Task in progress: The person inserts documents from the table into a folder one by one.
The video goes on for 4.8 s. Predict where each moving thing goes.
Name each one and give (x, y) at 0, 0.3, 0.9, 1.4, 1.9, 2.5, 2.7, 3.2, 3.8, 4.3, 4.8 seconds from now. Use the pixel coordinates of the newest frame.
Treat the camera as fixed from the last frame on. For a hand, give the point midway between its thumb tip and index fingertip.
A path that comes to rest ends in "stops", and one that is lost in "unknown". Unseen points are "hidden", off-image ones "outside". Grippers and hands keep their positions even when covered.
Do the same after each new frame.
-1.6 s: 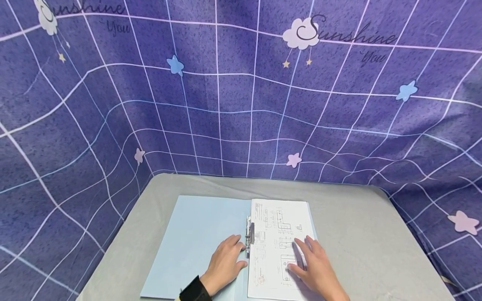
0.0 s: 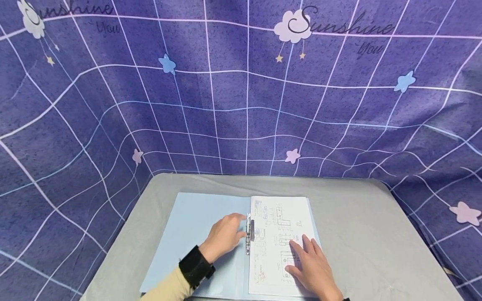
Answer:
left hand: (241, 226) (245, 221) (247, 223) (244, 218) (244, 229) (242, 242) (241, 245) (241, 255) (241, 261) (245, 259) (246, 259)

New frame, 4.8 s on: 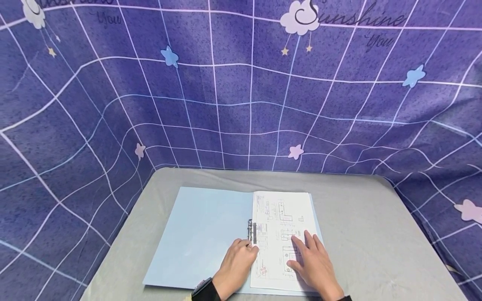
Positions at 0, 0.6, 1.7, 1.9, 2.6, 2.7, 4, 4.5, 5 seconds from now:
light blue folder with metal clip: (237, 238) (237, 238) (237, 238) (237, 238) (237, 239) (236, 238) (262, 237) (279, 233) (284, 235)
left hand: (249, 254) (242, 256) (196, 223) (177, 223) (169, 221) (168, 217) (242, 207) (259, 223) (265, 229)

